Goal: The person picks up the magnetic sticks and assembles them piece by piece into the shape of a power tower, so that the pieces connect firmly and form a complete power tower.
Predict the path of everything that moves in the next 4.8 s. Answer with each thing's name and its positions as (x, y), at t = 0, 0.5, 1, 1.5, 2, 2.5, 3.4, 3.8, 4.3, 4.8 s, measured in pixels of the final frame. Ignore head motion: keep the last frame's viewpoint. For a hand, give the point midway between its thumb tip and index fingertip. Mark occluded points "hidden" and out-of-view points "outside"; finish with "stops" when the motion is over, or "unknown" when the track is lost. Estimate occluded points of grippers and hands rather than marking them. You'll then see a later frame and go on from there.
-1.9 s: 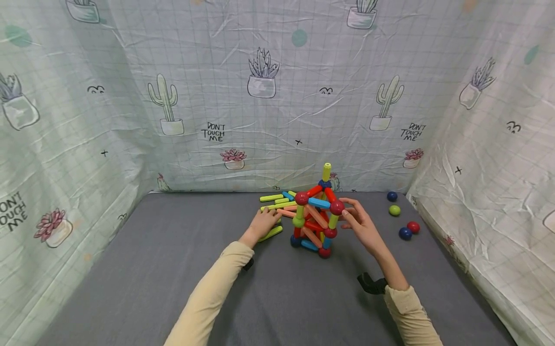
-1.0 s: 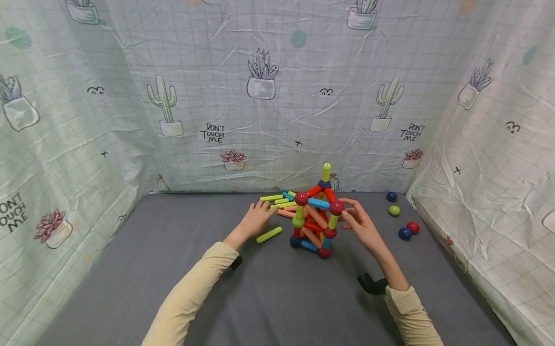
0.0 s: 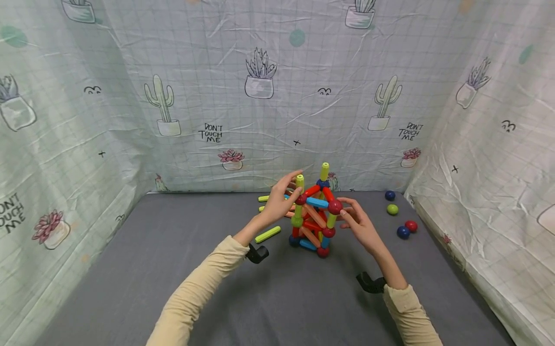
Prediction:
magnetic stick-and-ball tower: (314, 219) (314, 219) (314, 219) (314, 219) (314, 219) (298, 222) (255, 225) (254, 229) stops
short lime-green stick: (300, 184) (300, 184) (300, 184) (300, 184) (300, 183) (282, 190) (234, 199) (236, 206) (248, 211) (253, 213)
left hand: (301, 181) (287, 193) (263, 196) (288, 209) (296, 219) (280, 227) (239, 237) (240, 244) (247, 251) (249, 254)
right hand: (339, 205) (339, 206) (338, 206) (336, 211) (327, 226) (312, 233) (275, 227) (276, 212) (277, 199) (279, 212)

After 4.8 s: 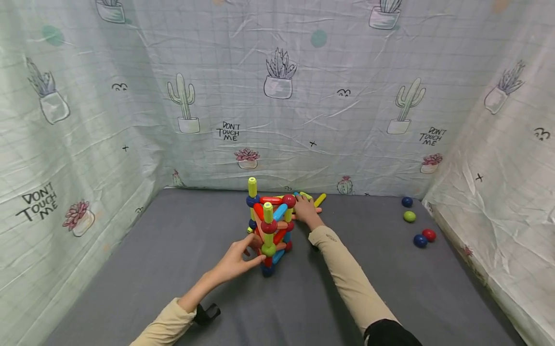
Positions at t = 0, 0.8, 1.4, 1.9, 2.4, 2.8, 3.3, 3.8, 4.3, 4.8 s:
short lime-green stick: (268, 212) (269, 212) (282, 208) stops
lime-green ball: (409, 216) (409, 216) (409, 216) (409, 216) (409, 216) (398, 210) (386, 203) (376, 197) (329, 167) (266, 163)
left hand: (262, 253) (264, 251) (275, 250) (267, 237) (249, 217) (247, 211) (251, 187) (258, 185) stops
right hand: (292, 212) (294, 189) (290, 181) (300, 183) (370, 193) (396, 207) (404, 215) (373, 197) (324, 170) (263, 166)

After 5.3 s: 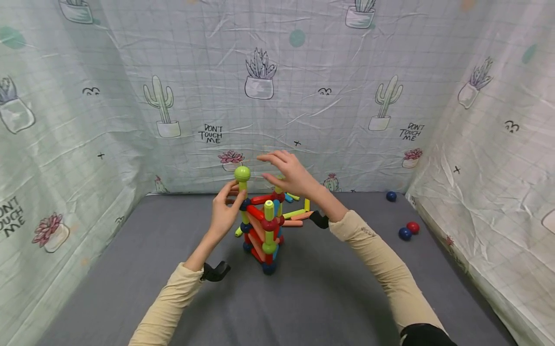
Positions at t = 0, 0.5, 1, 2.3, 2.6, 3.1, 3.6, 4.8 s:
dark blue ball: (391, 196) (391, 196) hidden hidden (320, 164) (281, 170) stops
dark blue ball: (405, 234) (405, 234) (405, 234) (405, 234) (405, 234) (405, 234) hidden (371, 213)
right hand: (260, 166) (356, 182) (383, 198) (366, 192) (317, 166) (286, 169) (371, 204) (368, 215)

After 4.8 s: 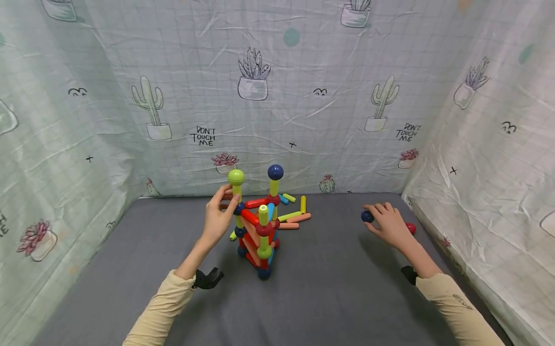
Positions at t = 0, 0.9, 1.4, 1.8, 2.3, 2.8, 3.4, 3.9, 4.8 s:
dark blue ball: (367, 216) (261, 202) stops
long salmon-pink stick: (289, 226) (289, 226) (289, 226) (289, 226) (284, 228) (284, 231) (297, 208) (281, 201) (274, 201)
left hand: (236, 191) (234, 192) (234, 193) (234, 192) (234, 192) (234, 192) (225, 195) (259, 196) (265, 200)
right hand: (364, 218) (261, 203) (292, 201) (283, 219) (282, 229) (287, 230) (295, 210) (280, 202) (271, 203)

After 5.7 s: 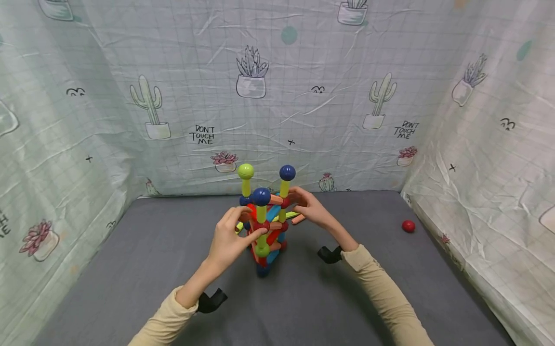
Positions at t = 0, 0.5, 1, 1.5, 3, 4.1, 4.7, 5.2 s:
magnetic stick-and-ball tower: (265, 233) (261, 225) (257, 222) stops
short lime-green stick: (261, 214) (239, 194) stops
short lime-green stick: (284, 188) (276, 206) (272, 204) stops
lime-green ball: (246, 171) (272, 165) stops
dark blue ball: (287, 173) (276, 191) (273, 191) (273, 191) (272, 189) stops
dark blue ball: (261, 197) (237, 177) stops
long salmon-pink stick: (276, 199) (256, 198) stops
long lime-green stick: (291, 214) (291, 214) (291, 214) (291, 214) (291, 214) (291, 214) (285, 215) (281, 189)
left hand: (257, 223) (235, 204) (228, 193) (228, 172) (271, 191) (237, 170) stops
right hand: (285, 200) (287, 214) (299, 207) (299, 220) (270, 191) (289, 204) (283, 218) (291, 209)

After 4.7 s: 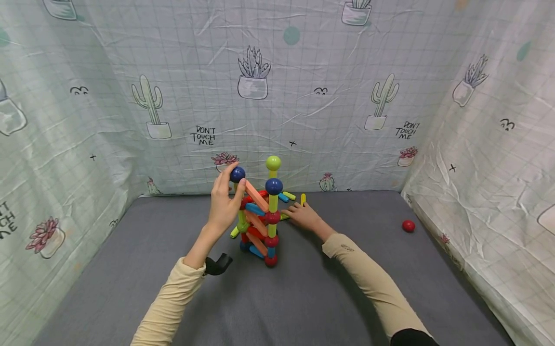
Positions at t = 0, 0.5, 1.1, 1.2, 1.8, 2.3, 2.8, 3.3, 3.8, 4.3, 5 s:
magnetic stick-and-ball tower: (259, 222) (259, 222) (259, 222) (259, 222) (259, 222) (259, 222) (259, 222) (259, 222) (262, 220) (269, 222) (274, 217)
short lime-green stick: (240, 192) (240, 192) (240, 192) (240, 192) (240, 192) (240, 192) (240, 192) (240, 192) (240, 187) (247, 181) (276, 175)
short lime-green stick: (273, 203) (273, 203) (273, 203) (273, 203) (273, 203) (273, 203) (273, 203) (273, 203) (274, 202) (267, 205) (255, 196)
lime-green ball: (274, 162) (274, 162) (274, 162) (274, 162) (274, 162) (274, 162) (274, 162) (274, 162) (276, 163) (288, 168) (296, 180)
dark blue ball: (274, 186) (274, 186) (274, 186) (274, 186) (274, 186) (274, 186) (274, 186) (274, 186) (276, 186) (268, 189) (254, 180)
dark blue ball: (238, 174) (238, 174) (237, 174) (238, 175) (237, 175) (237, 173) (238, 171) (238, 172) (239, 171) (248, 165) (276, 159)
long salmon-pink stick: (257, 196) (257, 196) (257, 196) (257, 196) (257, 196) (257, 196) (257, 196) (257, 196) (255, 194) (255, 189) (269, 176)
long lime-green stick: (286, 215) (284, 189) (280, 135) (266, 138) (252, 175) (254, 177) (254, 178) (258, 180) (258, 180) (264, 176) (284, 180)
long lime-green stick: hidden (280, 224) (280, 224) (280, 224) (280, 224) (280, 224) (280, 224) (280, 224) (280, 224) (294, 234) (302, 259)
left hand: (240, 172) (239, 172) (239, 172) (238, 172) (236, 174) (237, 172) (238, 169) (229, 174) (259, 214) (255, 218) (249, 204)
right hand: (284, 217) (292, 209) (273, 137) (260, 140) (242, 175) (245, 179) (247, 179) (259, 163) (273, 180) (285, 190) (302, 216)

